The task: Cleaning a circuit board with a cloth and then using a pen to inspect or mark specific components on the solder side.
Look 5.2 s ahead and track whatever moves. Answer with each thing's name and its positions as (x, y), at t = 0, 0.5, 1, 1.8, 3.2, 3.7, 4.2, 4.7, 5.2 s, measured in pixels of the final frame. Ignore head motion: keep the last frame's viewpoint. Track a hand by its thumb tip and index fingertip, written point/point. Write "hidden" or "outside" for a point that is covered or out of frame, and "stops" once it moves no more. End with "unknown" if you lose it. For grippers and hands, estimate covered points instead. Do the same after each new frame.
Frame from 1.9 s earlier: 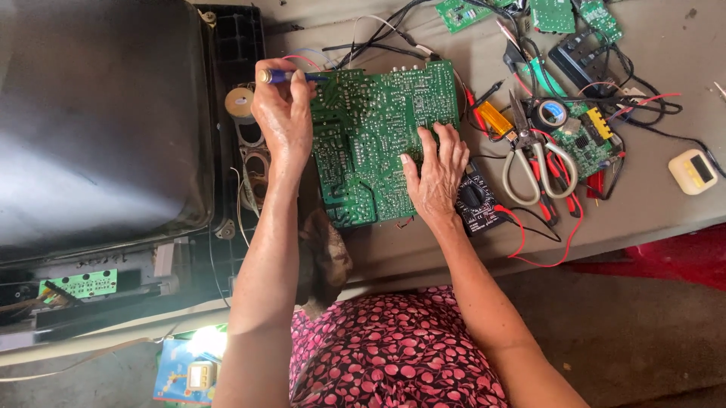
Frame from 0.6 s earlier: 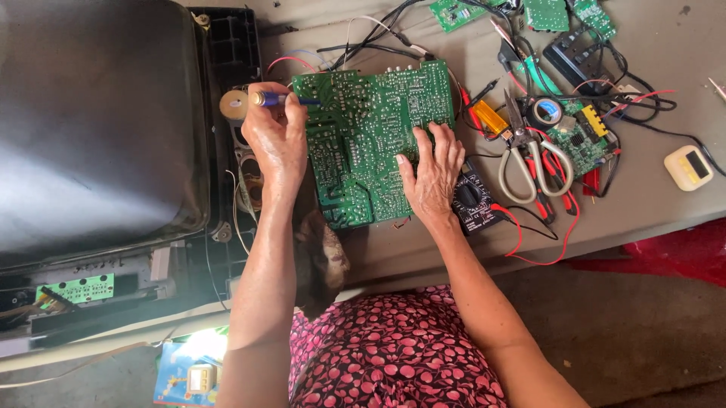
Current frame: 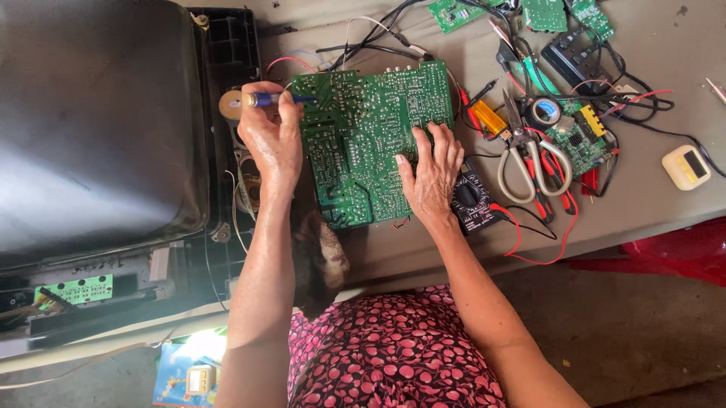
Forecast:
blue pen-like screwdriver: (281, 100) (285, 97) (285, 96) (282, 99) (353, 67) (357, 71) (351, 71) (361, 61) (364, 61)
left hand: (281, 95)/(280, 92) (288, 91)/(287, 93) (290, 92)/(288, 93) (283, 90)/(282, 85) (292, 138)/(287, 115) stops
right hand: (400, 154)/(414, 128) (400, 154)/(415, 130) (399, 155)/(414, 130) (397, 153)/(416, 126) (357, 63)/(349, 59) (358, 67)/(352, 68) (351, 65)/(346, 66) (359, 55)/(355, 59) (366, 54)/(363, 55)

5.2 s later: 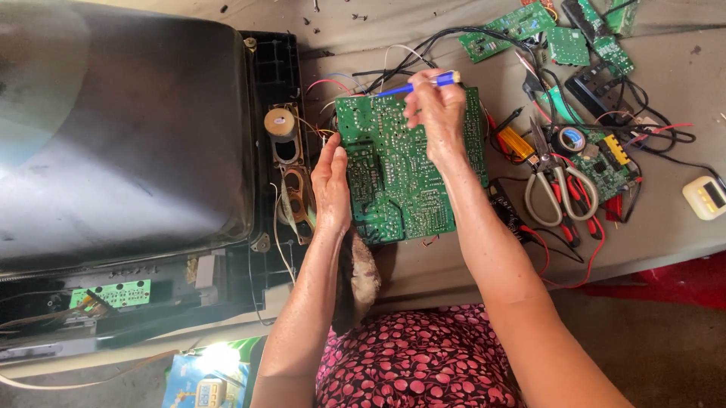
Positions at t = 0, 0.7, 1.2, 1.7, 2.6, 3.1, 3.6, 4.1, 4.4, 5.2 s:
blue pen-like screwdriver: (414, 86) (413, 88) (394, 92) (395, 92) (384, 94) (388, 90) (390, 105) (395, 103) (392, 103) (383, 104)
right hand: (417, 80)/(413, 80) (413, 82)/(410, 83) (393, 90)/(389, 91) (394, 91)/(389, 89) (383, 90)/(379, 91) (386, 88)/(381, 86) (392, 103)/(385, 99) (395, 101)/(388, 96) (395, 100)/(388, 95) (382, 99)/(376, 101)

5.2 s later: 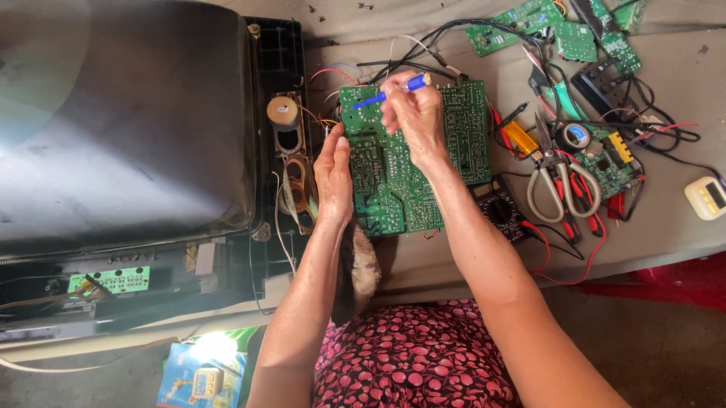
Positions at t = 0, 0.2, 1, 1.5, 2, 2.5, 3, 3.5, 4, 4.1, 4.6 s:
blue pen-like screwdriver: (389, 93) (391, 91) (402, 90) (404, 99) (394, 106) (393, 106) (439, 109) (427, 116) (428, 112) (429, 112) (446, 114)
right hand: (388, 88)/(382, 90) (391, 87)/(385, 88) (400, 86)/(396, 88) (402, 94)/(397, 93) (394, 103)/(388, 101) (393, 100)/(387, 101) (439, 105)/(433, 102) (427, 110)/(421, 111) (428, 108)/(422, 107) (430, 108)/(424, 107) (448, 111)/(441, 108)

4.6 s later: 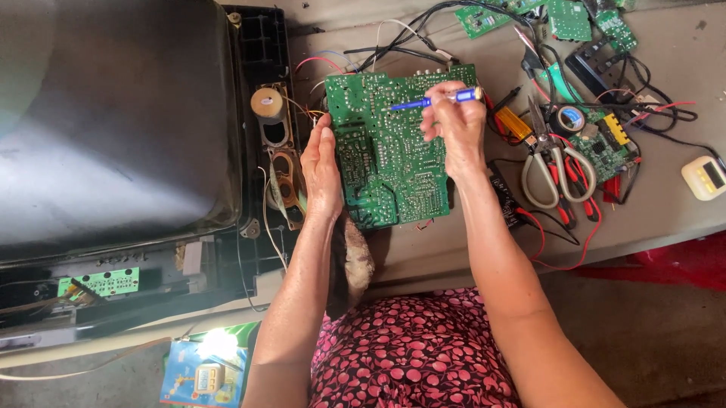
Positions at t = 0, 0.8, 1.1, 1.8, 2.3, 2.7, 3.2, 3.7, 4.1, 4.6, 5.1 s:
blue pen-like screwdriver: (433, 101) (427, 98) (426, 97) (417, 102) (417, 108) (418, 112) (419, 109) (413, 113) (419, 106) (446, 108) (436, 108)
right hand: (434, 97)/(428, 95) (427, 96)/(419, 92) (426, 96)/(418, 93) (418, 100)/(410, 96) (417, 106)/(409, 102) (420, 107)/(412, 106) (418, 106)/(411, 104) (414, 109)/(408, 107) (419, 103)/(412, 98) (449, 106)/(442, 103) (436, 106)/(428, 102)

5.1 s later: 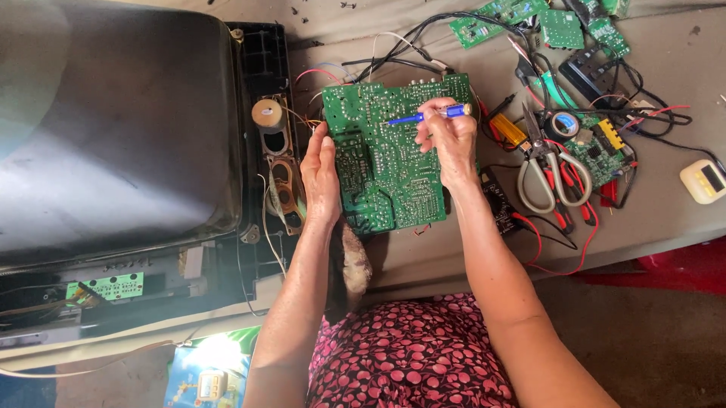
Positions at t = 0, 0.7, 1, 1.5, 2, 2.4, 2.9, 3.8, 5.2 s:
blue pen-like screwdriver: (428, 116) (425, 122) (426, 127) (427, 128) (427, 130) (433, 129) (432, 131) (435, 127) (448, 130)
right hand: (427, 114)/(420, 110) (425, 122)/(418, 118) (425, 127)/(419, 124) (426, 127)/(417, 129) (425, 127)/(417, 129) (432, 128)/(426, 126) (431, 130)/(424, 126) (434, 124)/(428, 121) (449, 129)/(442, 126)

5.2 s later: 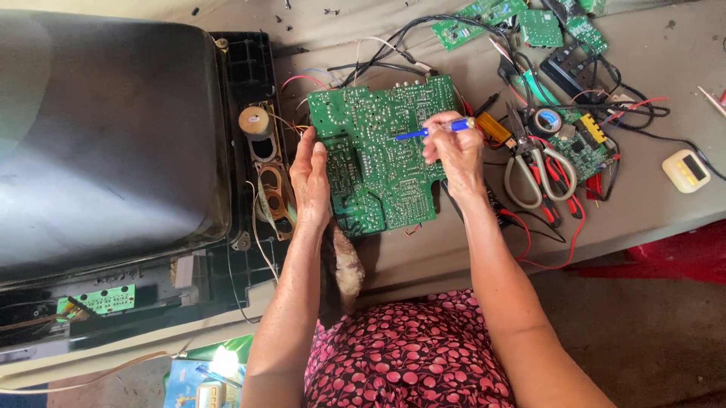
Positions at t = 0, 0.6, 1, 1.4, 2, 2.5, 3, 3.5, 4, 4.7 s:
blue pen-like screwdriver: (432, 130) (432, 132) (438, 131) (437, 132) (434, 117) (436, 118) (432, 115) (405, 173) (402, 155) (396, 111)
left hand: (315, 147)/(310, 129) (316, 148)/(311, 129) (318, 147)/(311, 129) (317, 147)/(310, 130) (316, 148)/(310, 129) (318, 148)/(309, 128) (321, 146)/(309, 127) (375, 172)/(394, 170) (398, 173)/(406, 153) (392, 115)/(397, 109)
right hand: (433, 129)/(426, 126) (430, 132)/(424, 128) (439, 131)/(434, 127) (438, 130)/(432, 127) (434, 115)/(429, 111) (435, 115)/(429, 114) (432, 111)/(426, 109) (402, 191)/(406, 169) (411, 207)/(410, 174) (466, 129)/(476, 109)

